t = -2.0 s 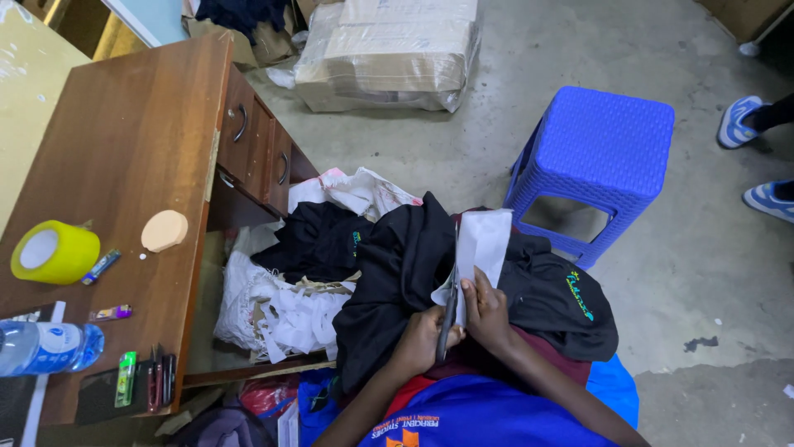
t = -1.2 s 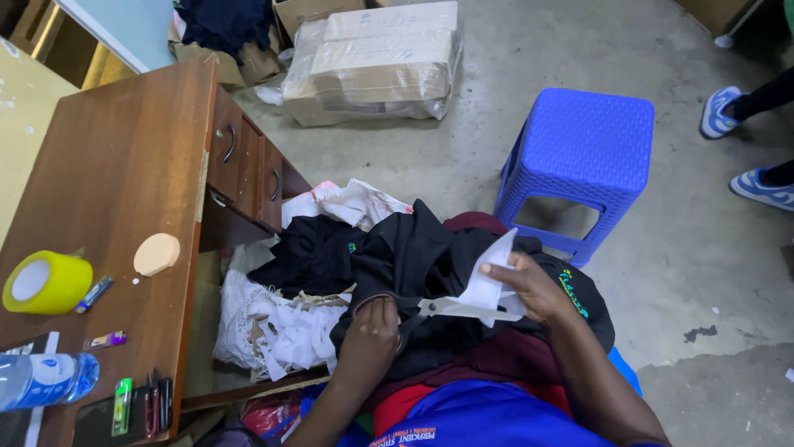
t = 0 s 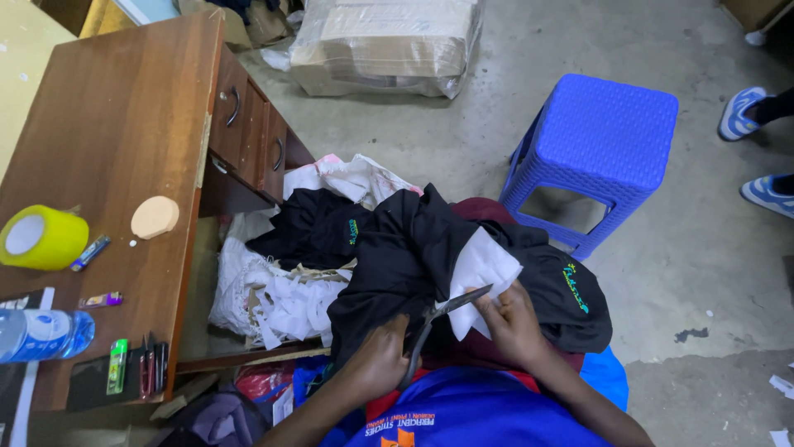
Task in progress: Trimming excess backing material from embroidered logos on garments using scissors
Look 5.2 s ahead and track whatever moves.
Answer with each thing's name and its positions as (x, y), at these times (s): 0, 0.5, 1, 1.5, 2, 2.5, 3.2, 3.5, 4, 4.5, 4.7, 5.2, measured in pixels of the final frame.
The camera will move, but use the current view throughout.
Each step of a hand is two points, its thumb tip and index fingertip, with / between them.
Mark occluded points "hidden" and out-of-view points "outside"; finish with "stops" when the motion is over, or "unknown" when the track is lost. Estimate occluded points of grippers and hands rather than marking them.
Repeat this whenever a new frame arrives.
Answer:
black-handled scissors: (434, 313) (420, 311) (426, 331) (368, 275) (408, 262) (421, 249) (429, 354) (435, 336) (440, 325) (446, 320) (446, 320) (439, 313)
white backing piece: (483, 276) (488, 297) (540, 280) (448, 287) (481, 285) (490, 276) (516, 261) (507, 276) (511, 282) (506, 294) (504, 296) (489, 307)
left hand: (415, 356)/(411, 342) (386, 337)/(385, 333) (390, 356)/(392, 348) (402, 296)/(386, 278) (441, 293)/(436, 293) (437, 260)/(427, 257) (408, 393)/(410, 386) (430, 369)/(430, 359) (428, 363)/(418, 362) (431, 364)/(425, 362) (430, 362)/(423, 362) (424, 351)/(417, 348)
right hand: (477, 294)/(467, 284) (497, 294)/(494, 276) (532, 265)/(533, 266) (454, 310)/(447, 315) (483, 310)/(474, 307) (491, 295)/(485, 289) (516, 266)/(505, 258) (503, 285)/(494, 280) (501, 295)/(494, 292) (493, 314)/(486, 318) (491, 320)/(488, 322) (474, 332)/(472, 324)

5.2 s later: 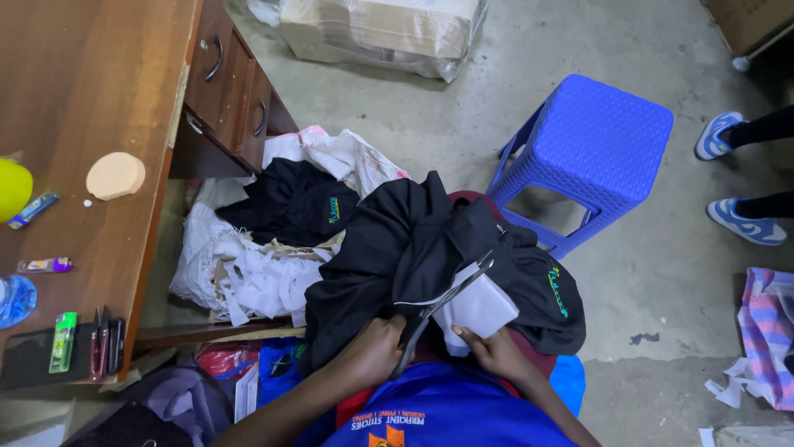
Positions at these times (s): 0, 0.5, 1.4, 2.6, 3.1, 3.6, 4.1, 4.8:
black-handled scissors: (428, 312) (406, 307) (387, 338) (376, 266) (369, 351) (384, 336) (394, 336) (400, 327)
black garment: (399, 255) (410, 242) (418, 251) (403, 247) (406, 256) (408, 251) stops
white backing piece: (476, 308) (480, 327) (482, 336) (454, 328) (462, 328) (457, 338) (439, 345) (441, 334)
left hand: (410, 350)/(402, 346) (373, 317)/(372, 313) (351, 362)/(350, 358) (404, 295)/(396, 292) (341, 384)/(337, 373) (349, 363)/(350, 360) (367, 366)/(361, 364) (388, 365)/(381, 367)
right hand: (459, 332)/(457, 324) (492, 282)/(465, 299) (472, 309)/(485, 308) (443, 312)/(444, 292) (454, 308)/(456, 288) (444, 319)/(447, 291) (428, 327)/(439, 296) (427, 311)/(426, 305)

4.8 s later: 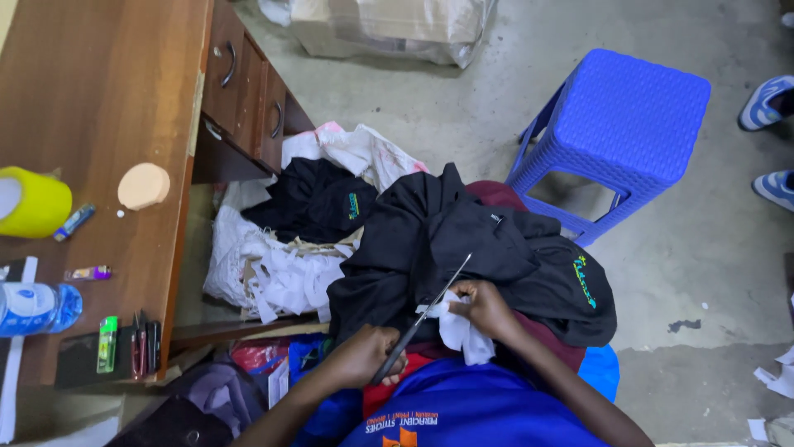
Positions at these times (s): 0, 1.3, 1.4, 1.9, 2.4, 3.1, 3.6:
black-handled scissors: (418, 323) (470, 237) (474, 237) (475, 244) (456, 229) (388, 227) (336, 238)
black garment: (428, 242) (643, 117) stops
white backing piece: (462, 328) (588, 159) (566, 213) (567, 197) (564, 225) (346, 222) hidden
blue plastic stool: (617, 130) (617, 130) (617, 130) (598, 105) (592, 112) (456, 108) (456, 108)
left hand: (407, 361)/(400, 363) (486, 280)/(480, 283) (487, 278)/(483, 283) (489, 289)/(486, 293) (470, 265)/(469, 271) (405, 257)/(409, 260) (354, 264)/(365, 267)
right hand: (446, 305)/(445, 299) (591, 137)/(583, 127) (576, 176)/(552, 174) (573, 188)/(559, 193) (619, 218)/(617, 215) (342, 205)/(336, 206) (310, 241)/(304, 244)

